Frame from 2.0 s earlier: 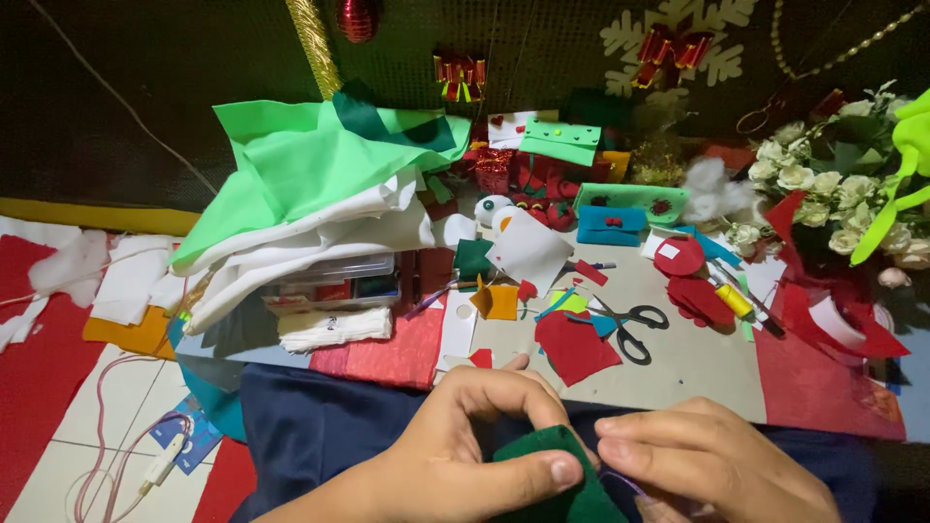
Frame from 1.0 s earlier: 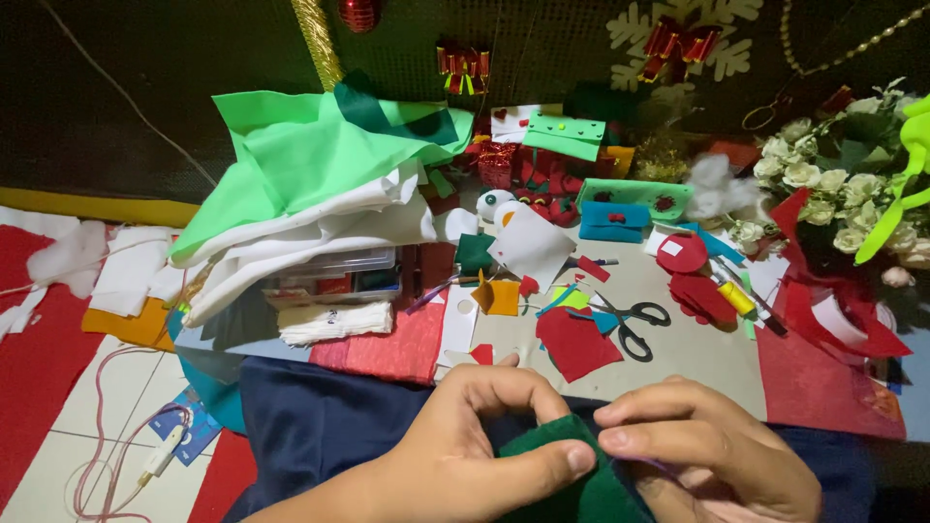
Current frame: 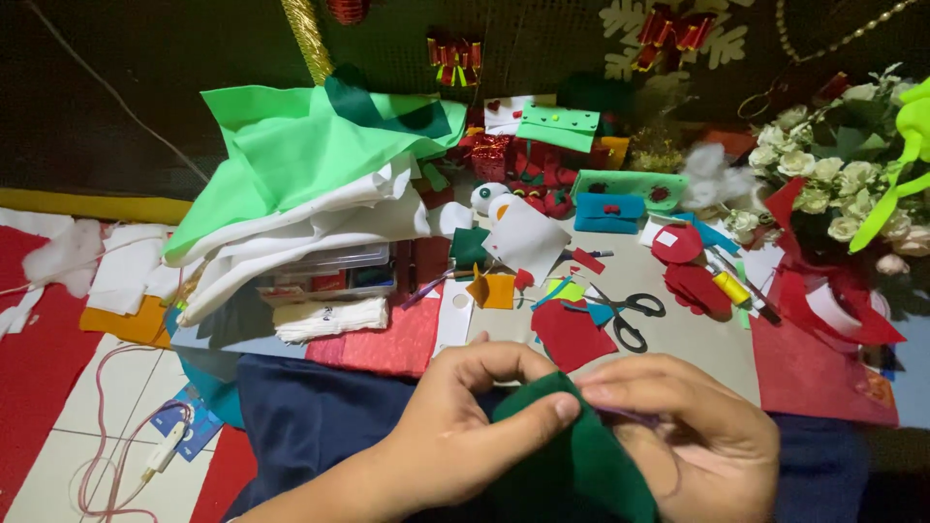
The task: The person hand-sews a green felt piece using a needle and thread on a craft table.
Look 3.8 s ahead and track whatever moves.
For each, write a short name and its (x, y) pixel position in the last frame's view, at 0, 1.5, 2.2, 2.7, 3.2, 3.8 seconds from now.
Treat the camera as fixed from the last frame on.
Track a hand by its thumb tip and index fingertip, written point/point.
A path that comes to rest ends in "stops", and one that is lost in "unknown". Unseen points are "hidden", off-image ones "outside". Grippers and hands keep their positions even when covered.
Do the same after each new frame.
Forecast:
dark green felt piece: (567, 458) (490, 332) (453, 311) (450, 303) (491, 318) (604, 447)
needle with purple thread: (603, 410) (487, 317) (706, 405) hidden hidden (591, 413)
left hand: (562, 415)/(555, 419) (480, 312)/(476, 310) (467, 311)/(463, 290) (445, 312)/(448, 314) (495, 352)/(495, 365) (558, 437)/(545, 442)
right hand: (604, 427)/(599, 401) (591, 360)/(612, 313) (855, 409)/(873, 395) unknown

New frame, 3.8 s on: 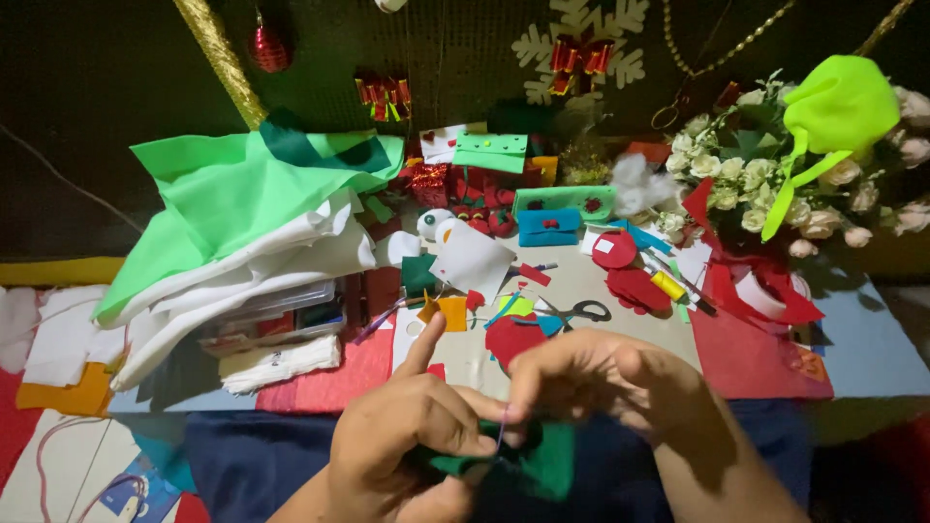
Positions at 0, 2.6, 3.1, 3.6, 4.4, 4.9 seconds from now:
dark green felt piece: (520, 459) (369, 346) (372, 343) (387, 343) (497, 416) (500, 436)
needle with purple thread: (503, 429) hidden hidden (509, 386) (514, 385) (524, 384)
left hand: (479, 457)/(464, 464) (351, 344)/(338, 336) (358, 343)/(344, 335) (377, 341)/(363, 331) (487, 399)/(483, 389) (489, 416)/(483, 410)

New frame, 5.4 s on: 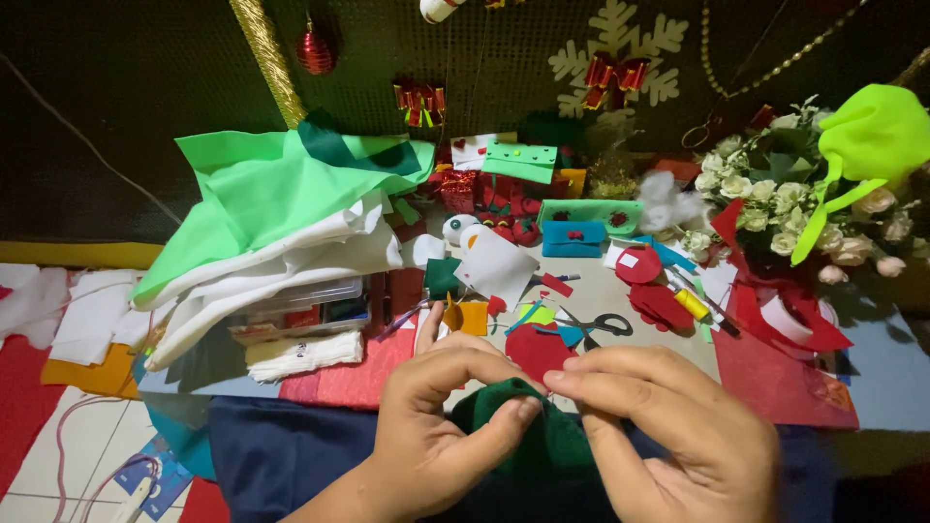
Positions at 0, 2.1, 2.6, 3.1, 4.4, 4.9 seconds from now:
dark green felt piece: (535, 433) (422, 330) (405, 350) (477, 371) (488, 380) (490, 383)
needle with purple thread: (551, 392) hidden hidden (548, 444) (583, 473) (594, 477)
left hand: (525, 414)/(519, 404) (433, 374)/(450, 366) (428, 417)/(444, 400) outside/(476, 415) (329, 472)/(377, 494) (375, 485)/(359, 503)

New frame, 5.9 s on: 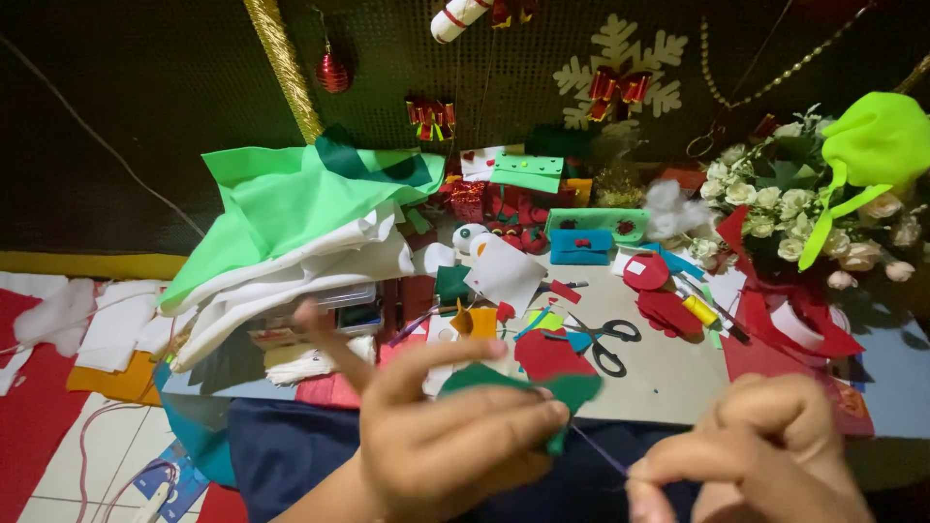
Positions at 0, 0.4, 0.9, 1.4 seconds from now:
dark green felt piece: (523, 395) (565, 443) (552, 473) (574, 477)
needle with purple thread: (603, 453) (593, 440) (581, 441) (588, 462)
left hand: (552, 435)/(562, 408) (547, 450)/(555, 429) stops
right hand: (661, 494)/(648, 480) (591, 490)/(619, 416) (591, 476)/(601, 443) (621, 519)/(621, 476)

